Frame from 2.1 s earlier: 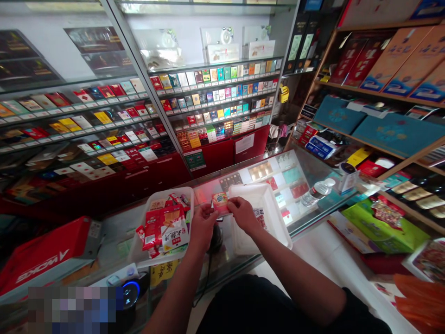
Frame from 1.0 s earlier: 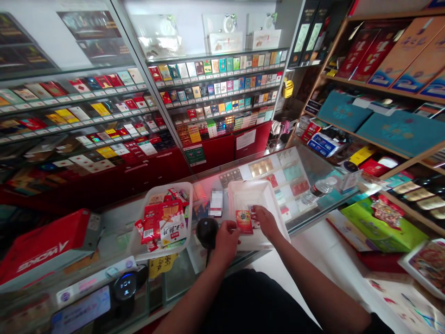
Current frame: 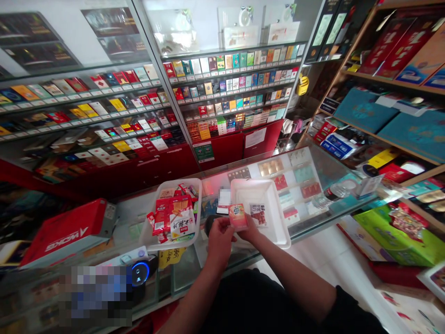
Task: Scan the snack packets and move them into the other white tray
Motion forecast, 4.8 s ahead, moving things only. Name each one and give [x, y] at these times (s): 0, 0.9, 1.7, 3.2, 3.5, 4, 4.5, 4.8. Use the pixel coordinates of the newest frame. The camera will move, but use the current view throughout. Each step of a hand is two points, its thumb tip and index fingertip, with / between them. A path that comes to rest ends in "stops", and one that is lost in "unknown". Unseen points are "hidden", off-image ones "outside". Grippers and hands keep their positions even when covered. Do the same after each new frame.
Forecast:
small orange snack packet: [237, 215] [224, 196] [216, 199] [218, 199] [217, 199] [217, 200] [220, 198] [230, 196]
left hand: [235, 224]/[231, 221] [219, 201]/[220, 202] [205, 202]/[211, 202] [207, 204]/[213, 204] [206, 204]/[212, 204] [210, 207]/[211, 205] [214, 204]/[216, 203] [225, 203]/[227, 202]
right hand: [234, 224]/[232, 225] [230, 203]/[230, 202] [225, 206]/[222, 202] [226, 208]/[222, 207] [225, 208]/[222, 206] [224, 208]/[221, 206] [228, 204]/[225, 203] [237, 204]/[235, 201]

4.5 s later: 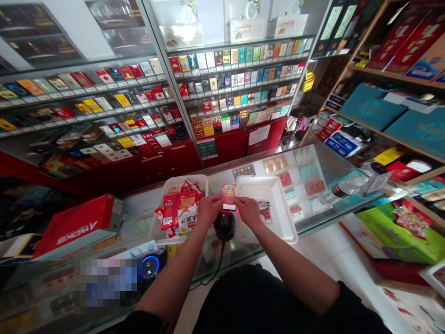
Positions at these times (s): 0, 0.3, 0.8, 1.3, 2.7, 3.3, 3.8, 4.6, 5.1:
small orange snack packet: [229, 194] [239, 191] [263, 194] [263, 199] stops
large red and white snack packet: [182, 221] [182, 221] [182, 221] [182, 221] [188, 222] [184, 218] [186, 210] [206, 192] [220, 188]
left hand: [222, 200]/[223, 199] [234, 198]/[235, 198] [269, 203]/[266, 205] [274, 203]/[275, 210] [182, 227]/[176, 218] [178, 216]/[172, 211] [164, 215]/[161, 212] [184, 198]/[185, 197] [203, 196]/[204, 198]
right hand: [236, 200]/[233, 199] [245, 200]/[243, 197] [271, 202]/[269, 201] [275, 202]/[275, 198] [192, 218]/[190, 220] [186, 229]/[184, 219] [196, 205]/[193, 211] [210, 195]/[212, 194] [229, 190]/[228, 191]

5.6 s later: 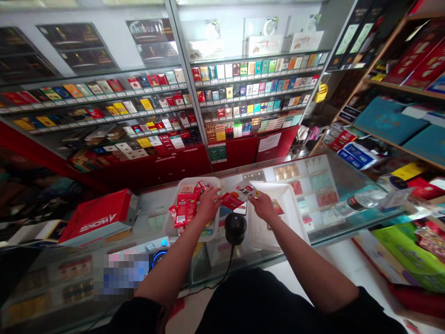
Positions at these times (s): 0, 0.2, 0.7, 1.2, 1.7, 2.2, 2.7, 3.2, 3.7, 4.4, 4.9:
large red and white snack packet: [238, 196] [239, 197] [240, 195] [257, 191] [275, 205] [261, 224] stops
red snack packet: [186, 207] [186, 207] [186, 207] [186, 207] [186, 207] [186, 207] [186, 207] [186, 207] [185, 218] [186, 204] [201, 194]
left hand: [221, 200]/[224, 200] [221, 200]/[224, 201] [223, 200]/[225, 200] [238, 197]/[240, 197] [274, 214]/[274, 215] [264, 212]/[264, 213] [210, 211]/[210, 208] [174, 219]/[179, 213] [180, 223]/[181, 215] [182, 201]/[182, 204] [197, 195]/[199, 199]
right hand: [250, 197]/[248, 194] [251, 198]/[248, 196] [253, 198]/[251, 197] [265, 191]/[265, 193] [287, 192]/[288, 193] [277, 189]/[277, 190] [231, 194]/[230, 193] [191, 216]/[192, 218] unknown

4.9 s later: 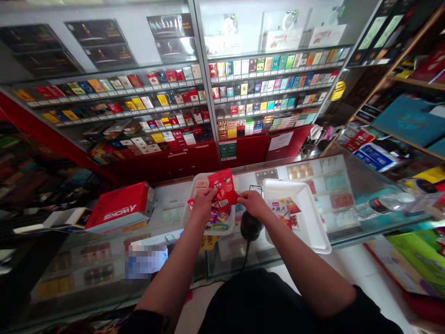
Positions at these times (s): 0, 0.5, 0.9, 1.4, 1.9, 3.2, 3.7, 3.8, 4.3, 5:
red snack packet: [222, 187] [240, 186] [247, 189] [249, 189] [251, 187] [250, 193] [251, 192] [250, 192] [252, 191] [268, 190]
left hand: [218, 188]/[219, 192] [238, 189]/[236, 191] [243, 191]/[240, 196] [247, 192]/[244, 198] [250, 190]/[248, 193] stops
right hand: [239, 200]/[238, 204] [258, 194]/[256, 196] [264, 196]/[261, 197] [268, 200]/[265, 202] [266, 202]/[265, 202] [265, 203]/[265, 195] [266, 203]/[267, 199] [266, 204]/[267, 199] [268, 204]/[268, 199] [283, 205]/[282, 202]

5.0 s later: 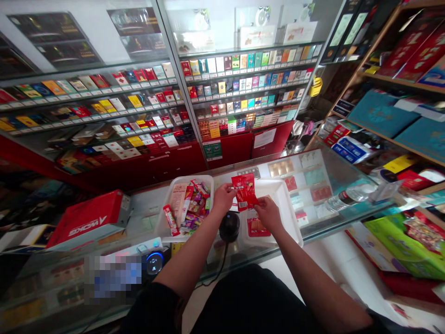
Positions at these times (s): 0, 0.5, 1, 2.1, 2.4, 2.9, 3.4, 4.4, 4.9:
red snack packet: [245, 191] [259, 194] [255, 205] stops
long narrow red snack packet: [171, 220] [171, 220] [171, 220] [167, 223] [166, 220] [163, 221] [156, 219] [154, 221] [157, 224]
left hand: [238, 190]/[236, 187] [258, 189]/[256, 192] [242, 193]/[238, 191] [171, 224]/[171, 222] unknown
right hand: [257, 206]/[256, 203] [274, 208]/[272, 207] [257, 205]/[256, 206] [184, 226]/[181, 223] [173, 224]/[169, 223] [170, 223]/[165, 225] [164, 218]/[161, 217] [160, 212]/[163, 209] unknown

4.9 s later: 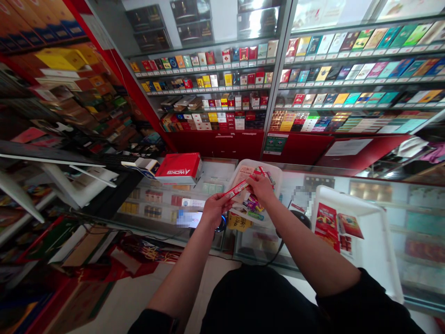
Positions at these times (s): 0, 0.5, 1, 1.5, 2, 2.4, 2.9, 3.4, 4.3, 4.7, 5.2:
long narrow red snack packet: [236, 190] [247, 189] [268, 192] [293, 197] [317, 200] [322, 206] [329, 210] [365, 223] [384, 251] [378, 253] [378, 253]
left hand: [231, 194]/[227, 196] [235, 194]/[231, 197] [254, 197]/[249, 196] [272, 197]/[270, 194] [287, 198]/[285, 187] [290, 200]/[293, 189] [295, 202]/[297, 196] [333, 218]/[337, 219] [359, 243]/[356, 245] [313, 220]/[315, 219] [255, 201]/[253, 193]

